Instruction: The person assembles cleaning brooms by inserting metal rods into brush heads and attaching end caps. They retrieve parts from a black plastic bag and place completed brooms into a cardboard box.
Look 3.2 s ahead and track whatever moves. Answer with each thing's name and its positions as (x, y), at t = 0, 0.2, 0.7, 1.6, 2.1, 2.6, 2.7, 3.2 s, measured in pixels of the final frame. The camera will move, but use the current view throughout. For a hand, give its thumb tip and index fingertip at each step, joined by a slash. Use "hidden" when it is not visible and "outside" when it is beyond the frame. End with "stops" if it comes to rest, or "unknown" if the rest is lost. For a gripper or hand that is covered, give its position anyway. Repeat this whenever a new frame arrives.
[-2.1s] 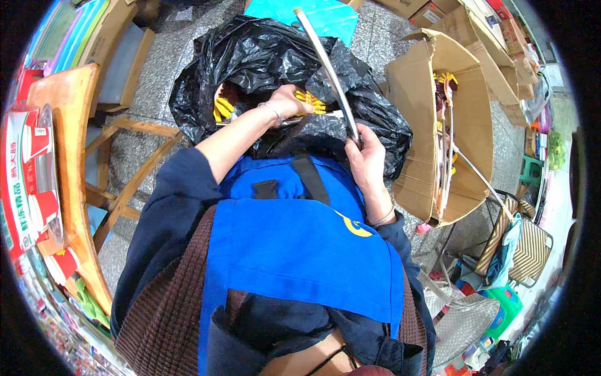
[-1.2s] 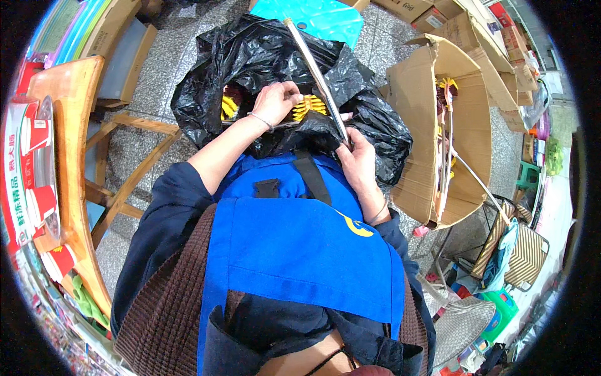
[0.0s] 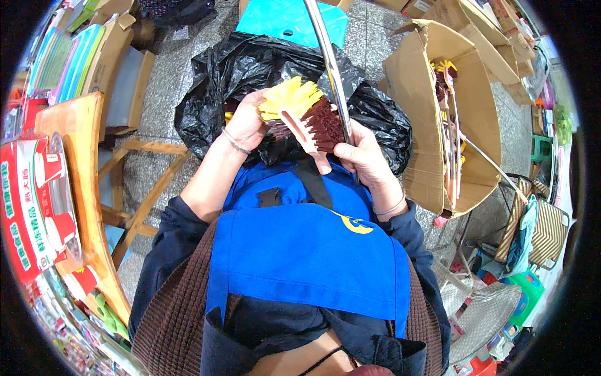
metal rod: (335, 80) (354, 79) (378, 53) (394, 65) (365, 59) (374, 95) (384, 83) (376, 80)
yellow and maroon brush head: (300, 118) (311, 112) (354, 104) (364, 102) (298, 79) (281, 97) (276, 95) (257, 94)
black plastic bag: (282, 80) (282, 80) (282, 80) (282, 80) (282, 80) (282, 80) (282, 80) (291, 114)
left hand: (272, 92)/(289, 87) (281, 93)/(295, 90) (312, 98)/(329, 88) (336, 128)/(344, 98) (310, 82)/(325, 81) (298, 101)/(297, 99) (296, 102)/(294, 101) (279, 100)/(276, 100)
right hand: (335, 141)/(329, 119) (338, 136)/(340, 105) (362, 123)/(355, 119) (371, 119)/(368, 112) (367, 123)/(359, 113) (369, 145)/(374, 141) (373, 136)/(382, 129) (344, 98)/(356, 98)

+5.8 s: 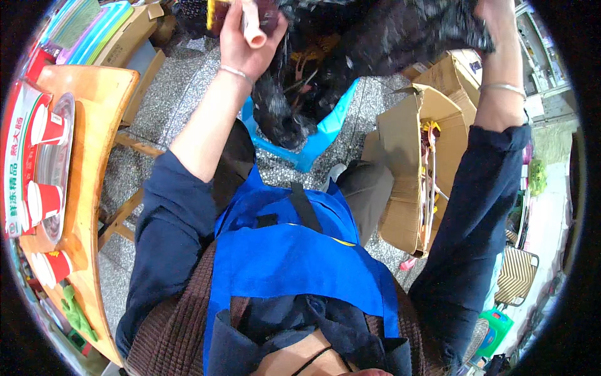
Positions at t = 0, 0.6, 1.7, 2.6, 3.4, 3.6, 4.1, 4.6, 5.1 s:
metal rod: hidden (405, 67) (400, 94) (337, 139) (318, 167) (325, 168) (324, 162) (337, 169) (334, 196)
yellow and maroon brush head: (244, 16) (218, 68) (219, 60) (257, 92) (247, 91) (243, 88) (242, 78) (280, 80) (316, 115)
black plastic bag: (338, 52) (313, 90) (306, 110) (321, 105) stops
left hand: (229, 0)/outside (214, 55)/(226, 55) (223, 48)/(231, 52) (257, 79)/(273, 84) (257, 78)/(263, 84) (258, 79)/(262, 86) (268, 79)/(264, 81) (304, 93)/(295, 83) (327, 130)/(323, 126)

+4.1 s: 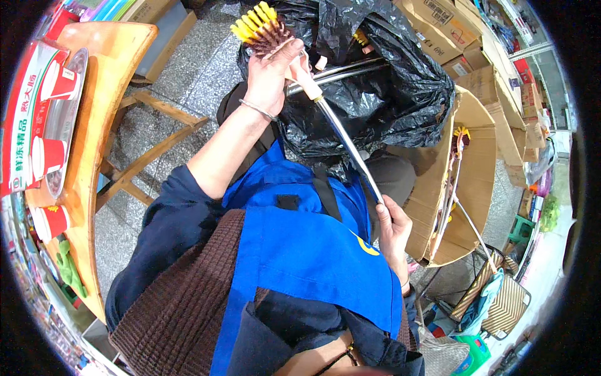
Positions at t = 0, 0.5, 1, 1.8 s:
metal rod: (348, 146) (361, 155) (353, 184) (398, 176)
yellow and maroon brush head: (272, 42) (314, 51) (348, 93) (393, 116)
left hand: (301, 48)/(296, 49) (338, 69)/(330, 57) (358, 112)/(354, 107) (381, 148)/(379, 110)
right hand: (377, 206)/(378, 196) (369, 196)/(372, 179) (352, 193)/(353, 176) (374, 166)/(373, 162)

